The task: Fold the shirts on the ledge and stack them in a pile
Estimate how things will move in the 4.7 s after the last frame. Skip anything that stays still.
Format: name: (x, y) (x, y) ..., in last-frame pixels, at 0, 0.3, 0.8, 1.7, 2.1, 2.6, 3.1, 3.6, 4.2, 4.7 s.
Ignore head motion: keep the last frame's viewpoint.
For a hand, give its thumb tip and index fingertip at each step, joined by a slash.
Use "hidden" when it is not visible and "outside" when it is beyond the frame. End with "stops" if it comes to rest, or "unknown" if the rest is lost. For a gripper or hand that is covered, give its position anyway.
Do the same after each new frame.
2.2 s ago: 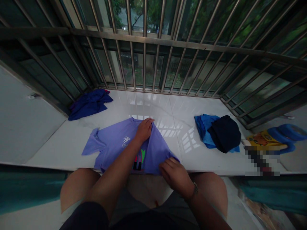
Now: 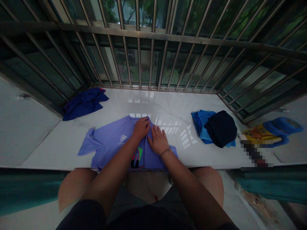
lavender T-shirt: (129, 143) (129, 143) (127, 144) (135, 145) (134, 146) (132, 143) (133, 148) stops
left hand: (148, 124)/(150, 122) (134, 130)/(133, 122) (100, 141)/(92, 140) (116, 170)/(115, 161) (102, 162)/(102, 150) (100, 159)/(107, 152) (97, 161)/(106, 157) (96, 160)/(98, 163) (99, 168)/(108, 159) (102, 181)/(105, 171)
right hand: (148, 137)/(151, 127) (147, 137)/(150, 127) (148, 136)/(150, 127) (148, 136)/(151, 127) (145, 138)/(145, 132) (125, 150)/(121, 147) (128, 127)/(125, 119) (126, 122)/(128, 120) (124, 130)/(127, 121) unknown

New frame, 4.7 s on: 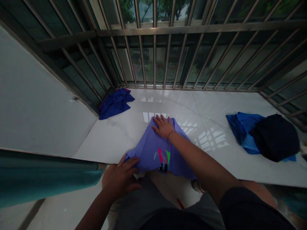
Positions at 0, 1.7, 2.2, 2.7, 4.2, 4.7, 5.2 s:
lavender T-shirt: (161, 150) (168, 146) (169, 152) (172, 163) (175, 135) (178, 144) (178, 142)

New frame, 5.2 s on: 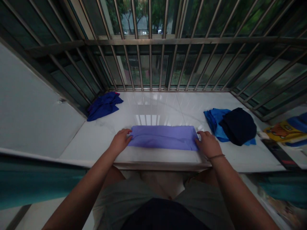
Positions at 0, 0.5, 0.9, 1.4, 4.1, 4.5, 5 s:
lavender T-shirt: (163, 137) (166, 140) (164, 141) (161, 141) hidden (233, 115) (233, 115)
left hand: (132, 136)/(132, 134) (134, 144)/(135, 145) (143, 153)/(145, 150) (143, 152)/(146, 153) (132, 139)/(129, 145) (132, 136)/(129, 140) (132, 112)/(127, 108)
right hand: (195, 138)/(196, 135) (200, 139)/(204, 142) (175, 134)/(174, 132) (150, 155)/(145, 150) unknown

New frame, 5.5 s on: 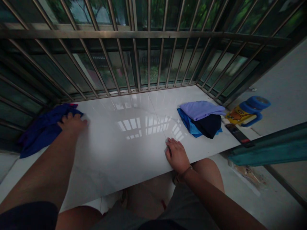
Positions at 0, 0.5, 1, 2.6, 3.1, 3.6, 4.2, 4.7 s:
dark blue polo shirt: (49, 128) (49, 127) (115, 157) outside outside (161, 212) (154, 217) outside
left hand: (87, 121)/(79, 119) (69, 130)/(63, 129) (121, 184)/(129, 178) unknown
right hand: (168, 150)/(165, 144) (168, 149)/(165, 144) (161, 156)/(162, 145) outside outside (161, 210)/(162, 214) (182, 212)/(182, 212) (187, 185)/(189, 185)

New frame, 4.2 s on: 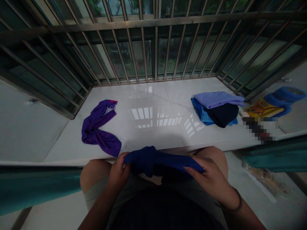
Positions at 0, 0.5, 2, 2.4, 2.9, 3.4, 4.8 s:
dark blue polo shirt: (161, 164) (151, 168) (162, 141) (157, 132) (153, 174) (144, 138) (148, 126)
left hand: (129, 160)/(130, 155) (117, 156)/(121, 157) (130, 112)/(127, 107) (145, 121)/(146, 118) unknown
right hand: (183, 166)/(183, 169) (190, 142)/(191, 147) unknown

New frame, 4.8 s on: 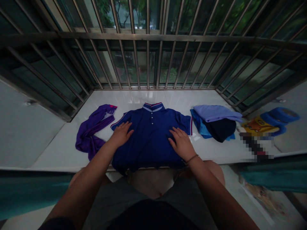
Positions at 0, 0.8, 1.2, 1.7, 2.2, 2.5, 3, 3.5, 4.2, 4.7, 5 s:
dark blue polo shirt: (150, 139) (150, 139) (150, 139) (148, 138) (147, 138) (146, 139) (145, 140) (143, 142) (143, 142) (147, 141) (147, 141)
dark purple shirt: (92, 130) (64, 136) (64, 141) stops
left hand: (131, 130)/(131, 124) (89, 117)/(87, 114) (135, 126)/(130, 120) (134, 126)/(130, 119) (134, 126)/(130, 119) (134, 126)/(130, 120) (128, 127)/(126, 122) (100, 130)/(98, 133) (100, 129)/(96, 130) (127, 143)/(125, 134) (122, 145)/(121, 137)
right hand: (170, 139)/(170, 133) (166, 145)/(166, 135) (175, 136)/(173, 137) (191, 126)/(192, 128) (172, 134)/(170, 127) (176, 140)/(175, 133) (172, 141)/(172, 133) stops

